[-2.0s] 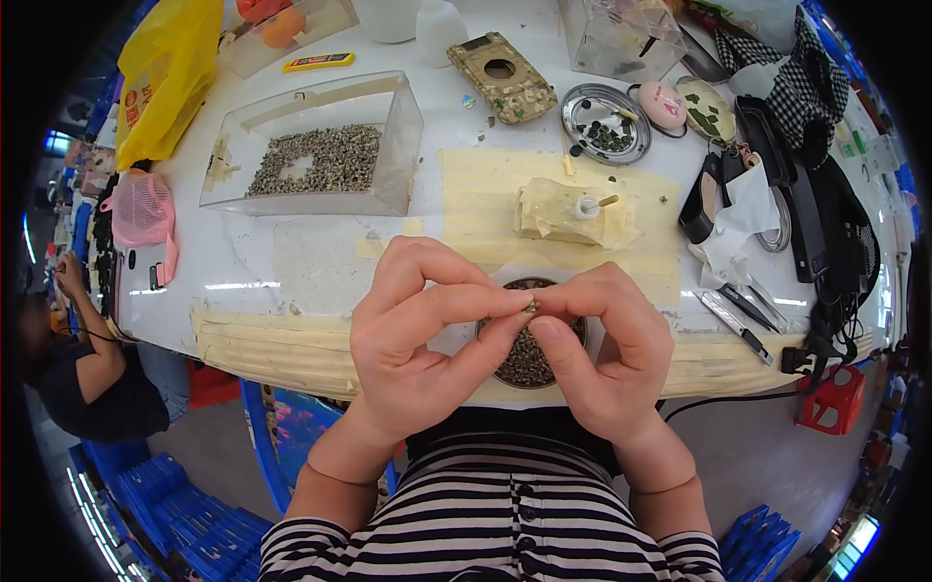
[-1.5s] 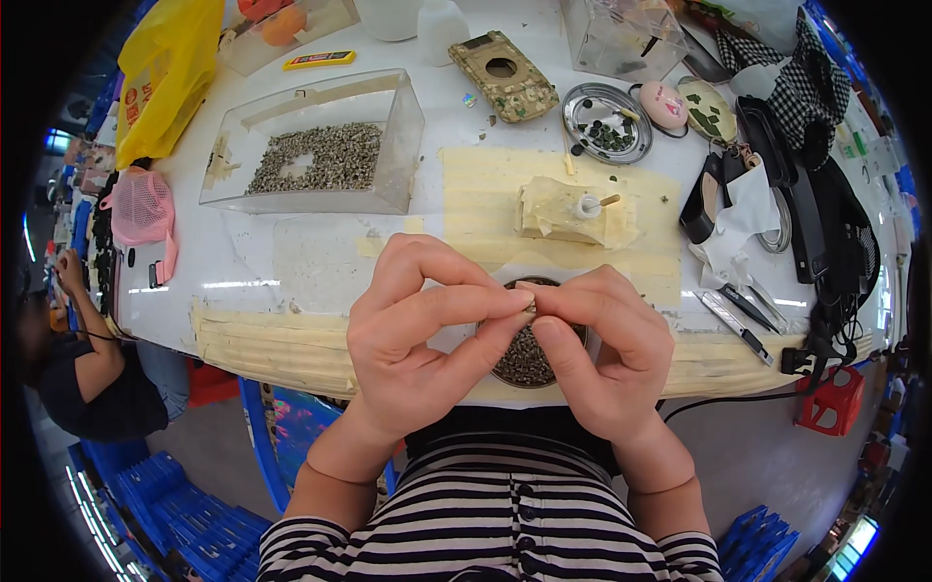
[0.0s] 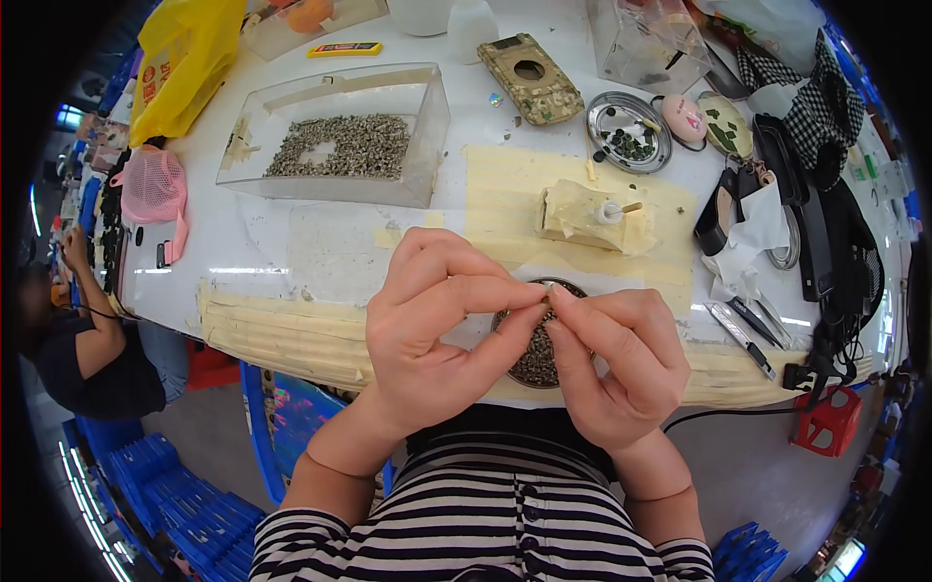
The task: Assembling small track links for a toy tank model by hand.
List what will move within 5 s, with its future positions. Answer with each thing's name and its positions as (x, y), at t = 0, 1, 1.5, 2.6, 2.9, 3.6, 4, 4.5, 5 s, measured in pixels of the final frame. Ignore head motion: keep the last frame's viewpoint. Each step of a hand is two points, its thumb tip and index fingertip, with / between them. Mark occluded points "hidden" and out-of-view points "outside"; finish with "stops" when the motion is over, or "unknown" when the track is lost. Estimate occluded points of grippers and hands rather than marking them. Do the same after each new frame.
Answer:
right hand: (547, 321)/(555, 291) (544, 325)/(556, 295) (551, 327)/(571, 312) (546, 329)/(560, 302) (542, 321)/(553, 291) (550, 323)/(560, 289) (550, 320)/(564, 296) (549, 320)/(559, 289) (549, 326)/(563, 296)

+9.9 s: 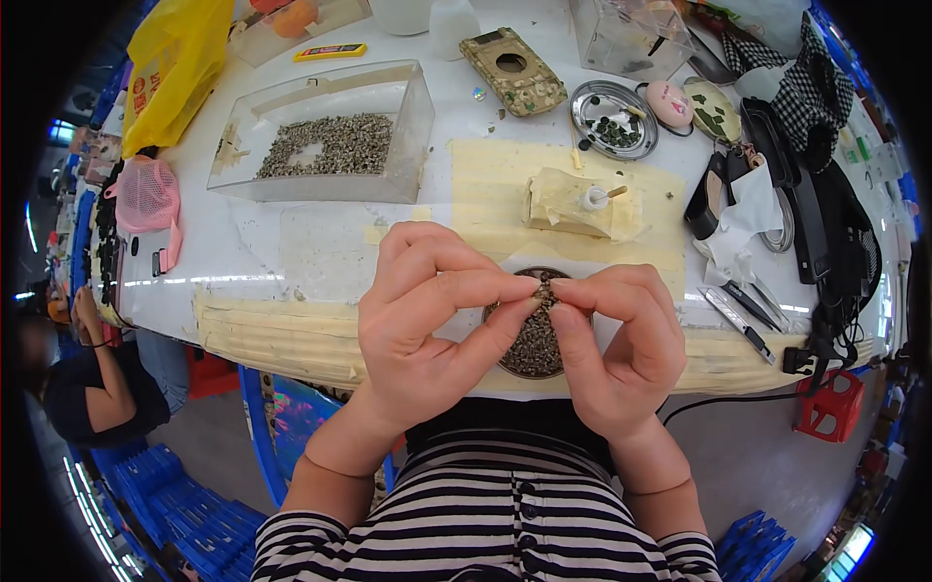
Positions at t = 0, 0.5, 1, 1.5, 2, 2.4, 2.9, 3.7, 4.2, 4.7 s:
small tank track link assembly: (542, 292) (536, 290) (537, 296) (527, 286) (522, 277) (525, 278) (525, 281) (524, 284) (535, 290) (547, 310)
thin wooden glue applicator stick: (616, 191) (616, 191) (616, 191) (616, 191) (623, 201) (605, 240) (600, 265) (616, 195) stops
left hand: (516, 304)/(524, 283) (511, 302)/(515, 284) (514, 306)/(522, 283) (508, 298)/(511, 280) (503, 292)/(502, 272) (505, 294)/(507, 271) unknown
right hand: (549, 306)/(559, 282) (542, 313)/(550, 279) (538, 312)/(543, 274) (642, 237)/(655, 204) (637, 212)/(652, 203) (602, 264)/(617, 254) (590, 267)/(603, 257) (624, 222)/(647, 197) (537, 304)/(545, 279) (530, 329)/(535, 296)

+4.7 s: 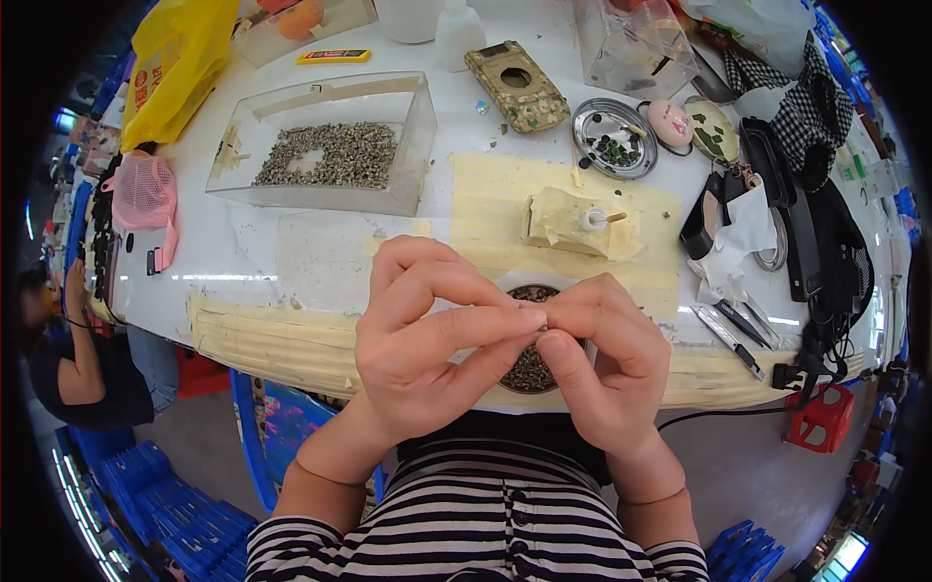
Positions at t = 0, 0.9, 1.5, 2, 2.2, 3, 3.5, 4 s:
small tank track link assembly: (543, 327) (546, 333) (529, 308) (541, 318) (533, 314) (543, 332) (544, 323) (546, 315)
left hand: (516, 328)/(529, 309) (513, 332)/(531, 321) (507, 318)/(517, 299) (512, 326)/(524, 309) (510, 319)/(515, 304) (515, 338)/(523, 322) (506, 313)/(513, 295) (508, 325)/(523, 312)
right hand: (526, 345)/(533, 314) (533, 345)/(533, 312) (531, 335)/(538, 303) (536, 332)/(548, 300) (534, 330)/(543, 301) (549, 327)/(544, 324) (530, 329)/(536, 301) (546, 318)/(557, 310)

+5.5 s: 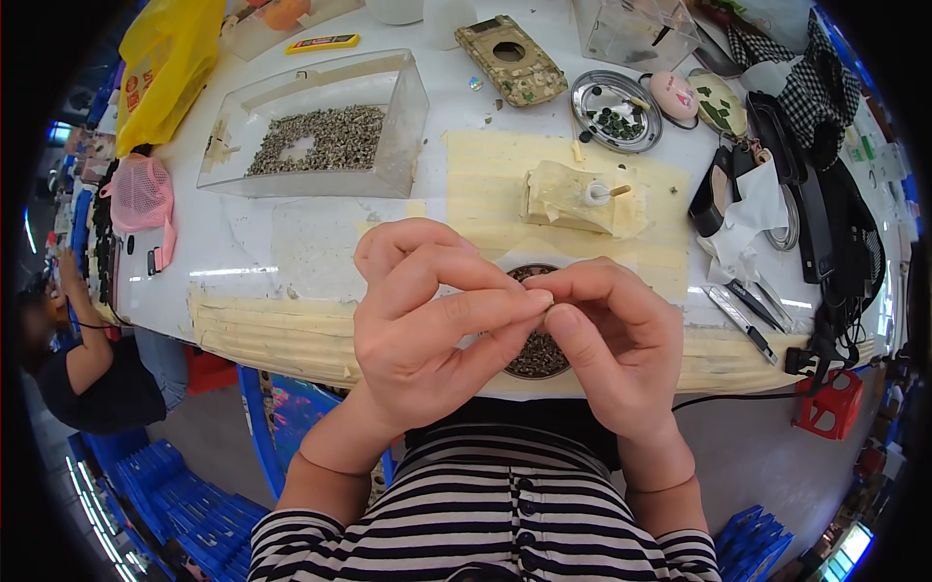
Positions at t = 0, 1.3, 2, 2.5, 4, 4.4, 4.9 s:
small tank track link assembly: (548, 310) (542, 293) (540, 293) stops
left hand: (512, 310)/(528, 299) (506, 302)/(516, 288) (506, 303)/(512, 290) (504, 302)/(512, 285) stops
right hand: (541, 315)/(542, 295) (544, 316)/(552, 290) (547, 313)/(546, 282) (548, 312)/(548, 274) stops

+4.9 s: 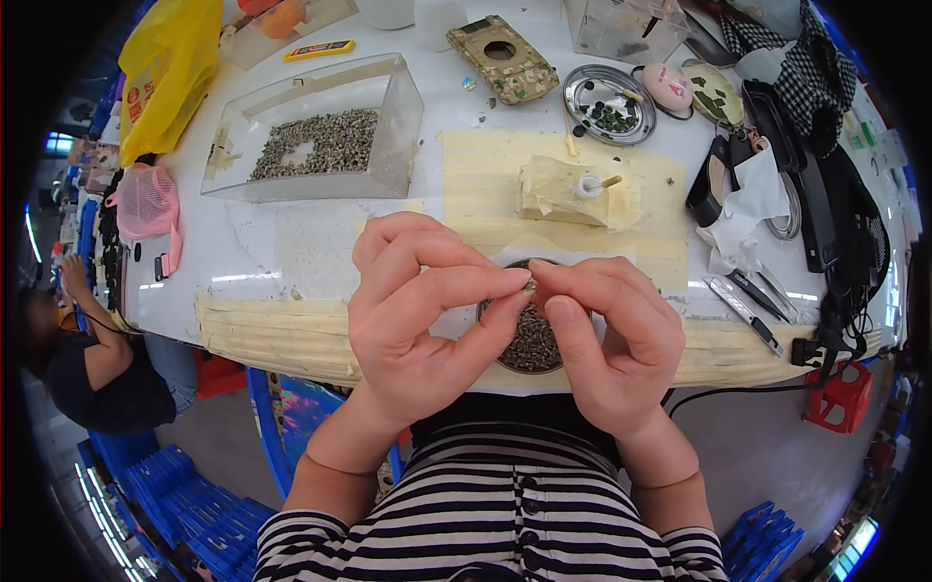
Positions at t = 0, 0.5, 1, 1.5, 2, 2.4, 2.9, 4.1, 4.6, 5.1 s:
small tank track link assembly: (530, 285) (532, 285) (530, 285) (530, 289) (534, 291) (542, 294) (528, 284) (543, 289) (548, 299) (548, 298)
left hand: (499, 295)/(509, 277) (501, 296)/(512, 279) (507, 295)/(513, 278) (508, 296)/(515, 279) (510, 303)/(521, 283) (510, 303)/(519, 289) (505, 296)/(512, 282) (510, 298)/(517, 287) (521, 306)/(527, 294) (520, 305)/(529, 295)
right hand: (542, 304)/(540, 267) (548, 305)/(546, 273) (546, 305)/(545, 269) (538, 306)/(536, 270) (541, 308)/(539, 277) (542, 306)/(546, 283) (539, 308)/(540, 276) (548, 300)/(561, 291) stops

